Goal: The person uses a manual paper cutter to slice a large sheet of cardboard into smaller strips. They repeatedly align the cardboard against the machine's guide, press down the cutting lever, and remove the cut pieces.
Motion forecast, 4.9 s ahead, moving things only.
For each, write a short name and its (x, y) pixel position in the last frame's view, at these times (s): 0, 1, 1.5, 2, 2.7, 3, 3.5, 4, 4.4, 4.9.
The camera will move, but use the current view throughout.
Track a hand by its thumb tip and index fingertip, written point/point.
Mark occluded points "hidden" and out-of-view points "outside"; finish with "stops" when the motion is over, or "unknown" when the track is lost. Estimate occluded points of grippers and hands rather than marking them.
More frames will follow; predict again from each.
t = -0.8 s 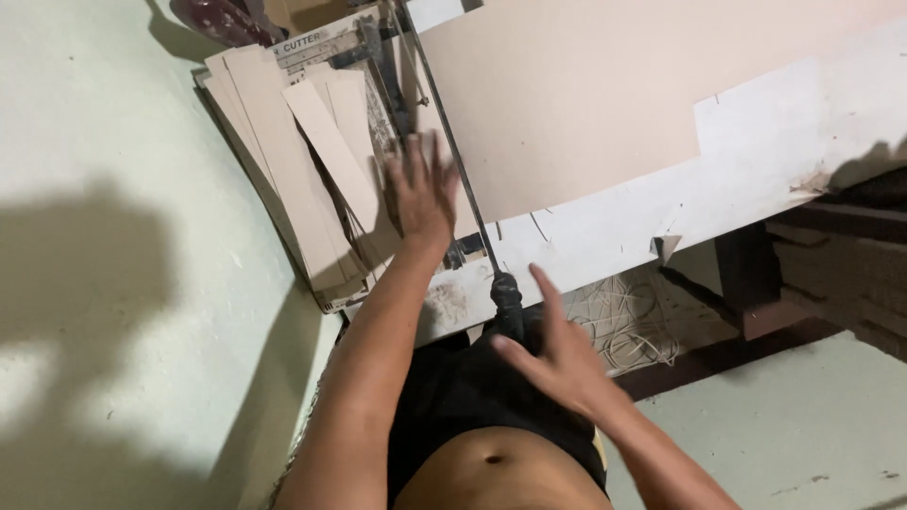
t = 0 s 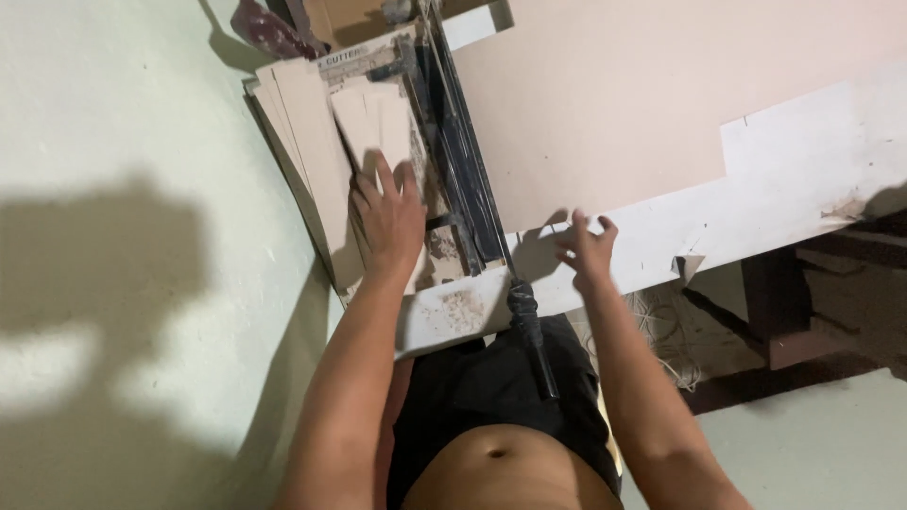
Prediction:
beige cardboard sheet: (588, 125) (568, 127) (565, 127) (577, 126) (568, 130) (553, 135) (554, 128) (562, 124) (563, 147) (542, 141)
cardboard strip: hidden hidden hidden (454, 150) (388, 154) (388, 154) (388, 154) (388, 154) hidden hidden
cardboard strip: hidden hidden hidden hidden hidden hidden hidden (456, 158) (393, 157) (390, 154)
left hand: (422, 210)/(402, 168) (470, 224)/(452, 149) (468, 222)/(451, 152) (490, 237)/(493, 230) (482, 224)/(457, 159) (477, 228)/(455, 154) (477, 226)/(455, 154) (501, 248)/(491, 251) (438, 238)/(448, 222) (475, 233)/(456, 164)
right hand: (580, 207)/(602, 215) (525, 276)/(539, 247) (514, 331)/(523, 276) (529, 308)/(549, 263) (571, 221)/(570, 221) (543, 245)/(551, 243) (512, 314)/(522, 268) (551, 266)/(557, 251) (581, 230)/(582, 240) (542, 246)/(551, 248)

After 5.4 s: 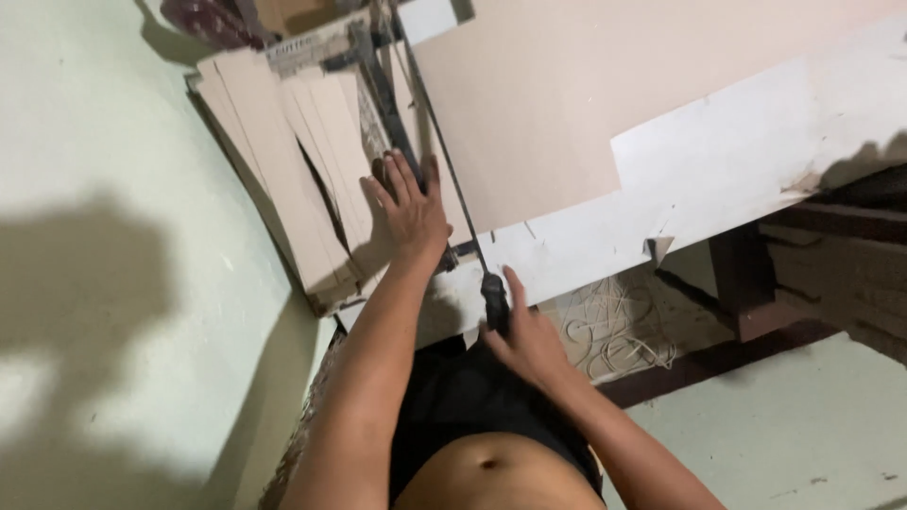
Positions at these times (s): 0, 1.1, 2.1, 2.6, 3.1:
beige cardboard sheet: (513, 125) (492, 125) (503, 121) (490, 134) (481, 129)
cardboard strip: (417, 135) (354, 151) (354, 151) hidden hidden
cardboard strip: hidden hidden (425, 149) (355, 151) (356, 152)
left hand: (448, 222)/(435, 157) (446, 215)/(417, 147) (450, 235)/(454, 211) (420, 229)/(421, 201) (446, 223)/(417, 148)
right hand: (485, 323)/(507, 264) (522, 210)/(521, 211) (512, 282)/(516, 263) (531, 220)/(533, 224) (505, 235)/(512, 235)

